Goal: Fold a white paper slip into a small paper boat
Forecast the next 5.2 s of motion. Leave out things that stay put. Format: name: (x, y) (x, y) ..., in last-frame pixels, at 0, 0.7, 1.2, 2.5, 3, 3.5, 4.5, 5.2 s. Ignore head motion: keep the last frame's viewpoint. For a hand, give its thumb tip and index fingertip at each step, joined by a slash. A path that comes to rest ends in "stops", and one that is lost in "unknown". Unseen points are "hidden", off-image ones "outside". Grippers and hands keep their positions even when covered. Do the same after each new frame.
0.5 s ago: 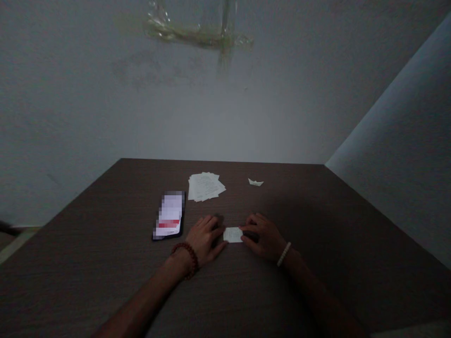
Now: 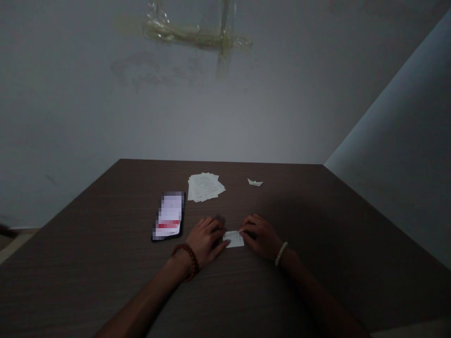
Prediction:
small folded white paper slip: (234, 238) (231, 242) (231, 242) (232, 234) (229, 227) (230, 230) (232, 231) (233, 233)
left hand: (228, 242)/(225, 237) (226, 238)/(228, 239) (224, 240)/(228, 237) (223, 233)/(220, 239) (224, 231)/(221, 238) (220, 233)/(225, 216) (222, 247)/(226, 246) (222, 246)/(226, 247)
right hand: (242, 233)/(239, 234) (235, 238)/(232, 236) (237, 239)/(231, 236) (240, 230)/(240, 222) (240, 230)/(237, 227) (242, 233)/(236, 236) (240, 238)/(236, 233) (238, 239)/(233, 228)

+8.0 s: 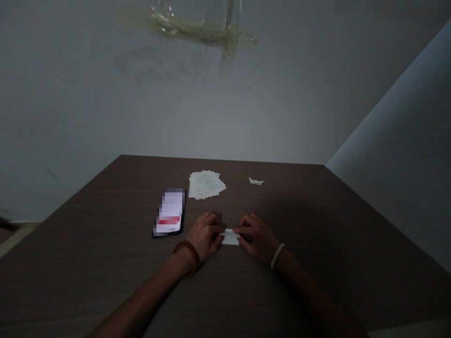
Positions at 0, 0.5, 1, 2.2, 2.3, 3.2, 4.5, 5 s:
small folded white paper slip: (230, 237) (231, 236) (233, 226) (233, 230) stops
left hand: (221, 236)/(225, 233) (224, 233)/(227, 228) (223, 237)/(227, 239) (219, 242)/(227, 242) (219, 241)/(226, 243) (219, 239)/(226, 238) (220, 238)/(226, 235) (225, 228)/(225, 231)
right hand: (239, 238)/(232, 232) (239, 234)/(239, 234) (239, 229)/(242, 234) (238, 237)/(234, 227) stops

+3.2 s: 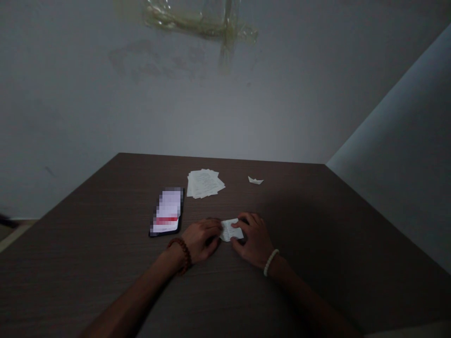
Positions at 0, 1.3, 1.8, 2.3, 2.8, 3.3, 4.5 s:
left hand: (217, 239)/(224, 237) (218, 238)/(224, 234) (224, 227)/(224, 230) stops

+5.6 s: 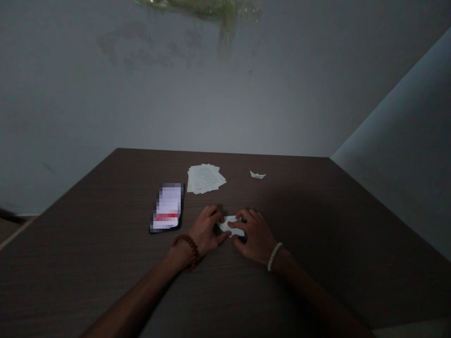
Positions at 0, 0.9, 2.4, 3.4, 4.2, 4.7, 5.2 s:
left hand: (228, 234)/(224, 225) (223, 227)/(225, 223) (206, 227)/(219, 228) (207, 227)/(216, 228) (208, 227)/(217, 230) (209, 227)/(216, 229) (216, 232)/(221, 231)
right hand: (234, 237)/(228, 225) (229, 233)/(229, 226) (232, 236)/(217, 225) (240, 247)/(226, 235) (237, 241)/(228, 243) (238, 245)/(229, 244) (246, 253)/(231, 246)

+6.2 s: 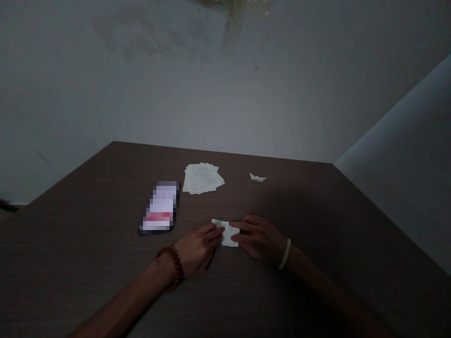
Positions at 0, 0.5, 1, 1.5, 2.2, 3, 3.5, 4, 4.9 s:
left hand: (214, 250)/(225, 241) (215, 258)/(231, 244) (216, 256)/(227, 247) (217, 257)/(232, 245) (217, 254)/(227, 248) (217, 257)/(226, 252) (217, 257)/(229, 248) stops
right hand: (240, 242)/(233, 242) (242, 238)/(235, 239) (241, 239)/(236, 241) (235, 238)/(232, 238) (231, 232)/(228, 224) (229, 234)/(233, 234) (228, 233)/(233, 233) (229, 233)/(233, 231) (233, 229)/(237, 229)

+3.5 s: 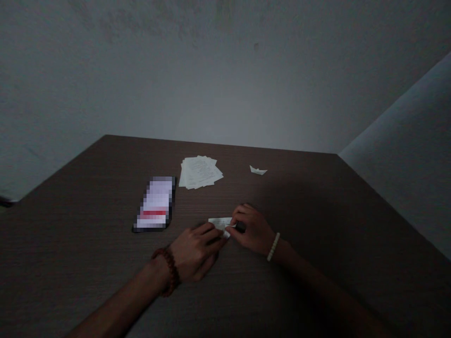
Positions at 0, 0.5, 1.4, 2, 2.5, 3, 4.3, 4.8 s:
right hand: (227, 228)/(232, 228) (228, 228)/(233, 226) (232, 223)/(236, 224) (231, 223)/(236, 224) (231, 224)/(236, 223) (234, 224)/(234, 218) (244, 238)/(235, 234) (244, 238)/(233, 235)

